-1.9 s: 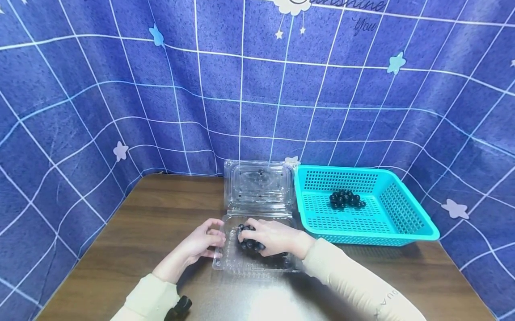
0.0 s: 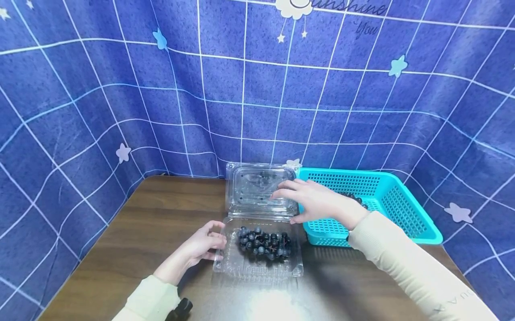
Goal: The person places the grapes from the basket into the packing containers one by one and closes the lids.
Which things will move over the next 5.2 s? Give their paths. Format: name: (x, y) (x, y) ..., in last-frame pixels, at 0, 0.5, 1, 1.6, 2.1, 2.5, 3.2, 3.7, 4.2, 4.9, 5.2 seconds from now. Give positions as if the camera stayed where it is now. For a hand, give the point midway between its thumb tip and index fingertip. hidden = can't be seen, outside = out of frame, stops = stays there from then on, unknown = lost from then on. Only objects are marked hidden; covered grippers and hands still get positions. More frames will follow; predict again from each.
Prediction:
bunch of glossy black grapes: (352, 199) (352, 199) (352, 199) (352, 199) (352, 199) (342, 201) (339, 202) (339, 202) (339, 202) (340, 197) (341, 193)
right hand: (275, 210) (293, 192) (307, 187) (320, 190) (325, 196) (331, 201) (335, 209) (333, 204) (334, 203) (334, 198) (333, 193)

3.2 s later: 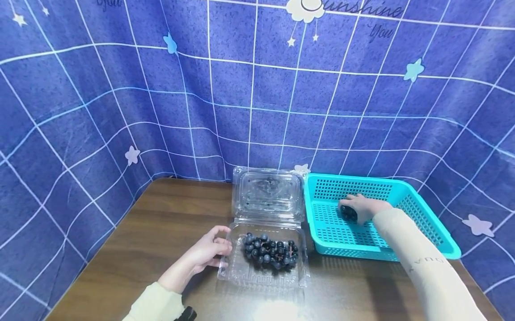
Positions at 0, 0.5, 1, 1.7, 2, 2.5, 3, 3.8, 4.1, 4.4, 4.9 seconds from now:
bunch of glossy black grapes: (351, 212) (350, 212) (351, 212) (352, 208) (354, 204) (354, 198) (357, 196) (361, 191) (356, 194) (351, 198) (340, 212)
right hand: (344, 217) (343, 211) (343, 210) (344, 206) (343, 200) (345, 191) (346, 185) (350, 180) (346, 182) (342, 185) (334, 197)

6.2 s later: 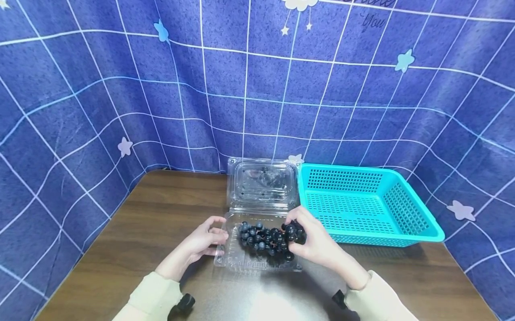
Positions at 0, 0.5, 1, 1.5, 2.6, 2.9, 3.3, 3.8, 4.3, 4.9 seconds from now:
bunch of glossy black grapes: (286, 238) (273, 245) (255, 252) (247, 255) (247, 256) (248, 256) (257, 256) stops
right hand: (283, 235) (267, 244) (248, 249) (240, 252) (243, 253) (246, 249) (255, 245) (267, 239) (280, 237) (293, 238)

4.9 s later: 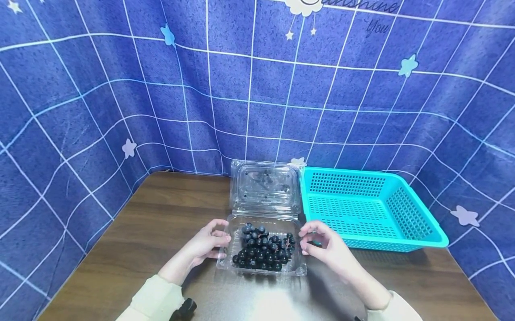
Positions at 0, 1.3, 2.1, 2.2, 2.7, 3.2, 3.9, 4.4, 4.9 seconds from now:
left hand: (224, 231) (224, 231) (225, 231) (225, 231) (224, 229) (223, 214) (223, 194) (226, 179) (229, 171)
right hand: (296, 240) (303, 254) (297, 258) stops

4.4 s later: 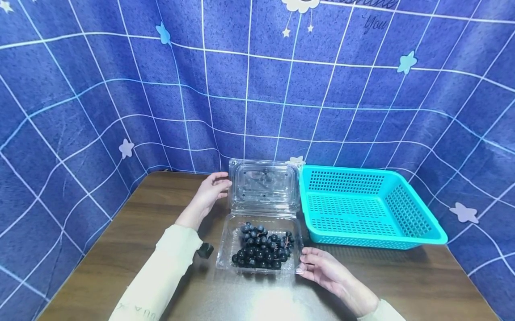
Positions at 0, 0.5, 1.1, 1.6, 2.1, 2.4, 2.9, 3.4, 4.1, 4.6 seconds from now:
left hand: (224, 178) (227, 170) (228, 161) (229, 162) (228, 163) (226, 164) (225, 168) (225, 174) (223, 183) (221, 191)

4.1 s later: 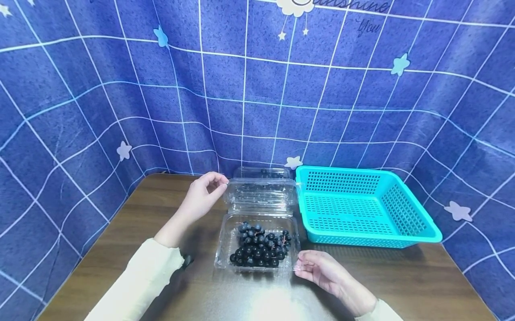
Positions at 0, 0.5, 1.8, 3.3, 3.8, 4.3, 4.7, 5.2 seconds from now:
clear plastic clamshell container: (260, 223) (260, 227) (259, 235) (258, 238) stops
left hand: (221, 183) (219, 192) (214, 224) (214, 258) (214, 264) (214, 267) (214, 262) (209, 255)
right hand: (294, 258) (294, 258) (296, 254) (297, 247) (294, 251) (291, 255) stops

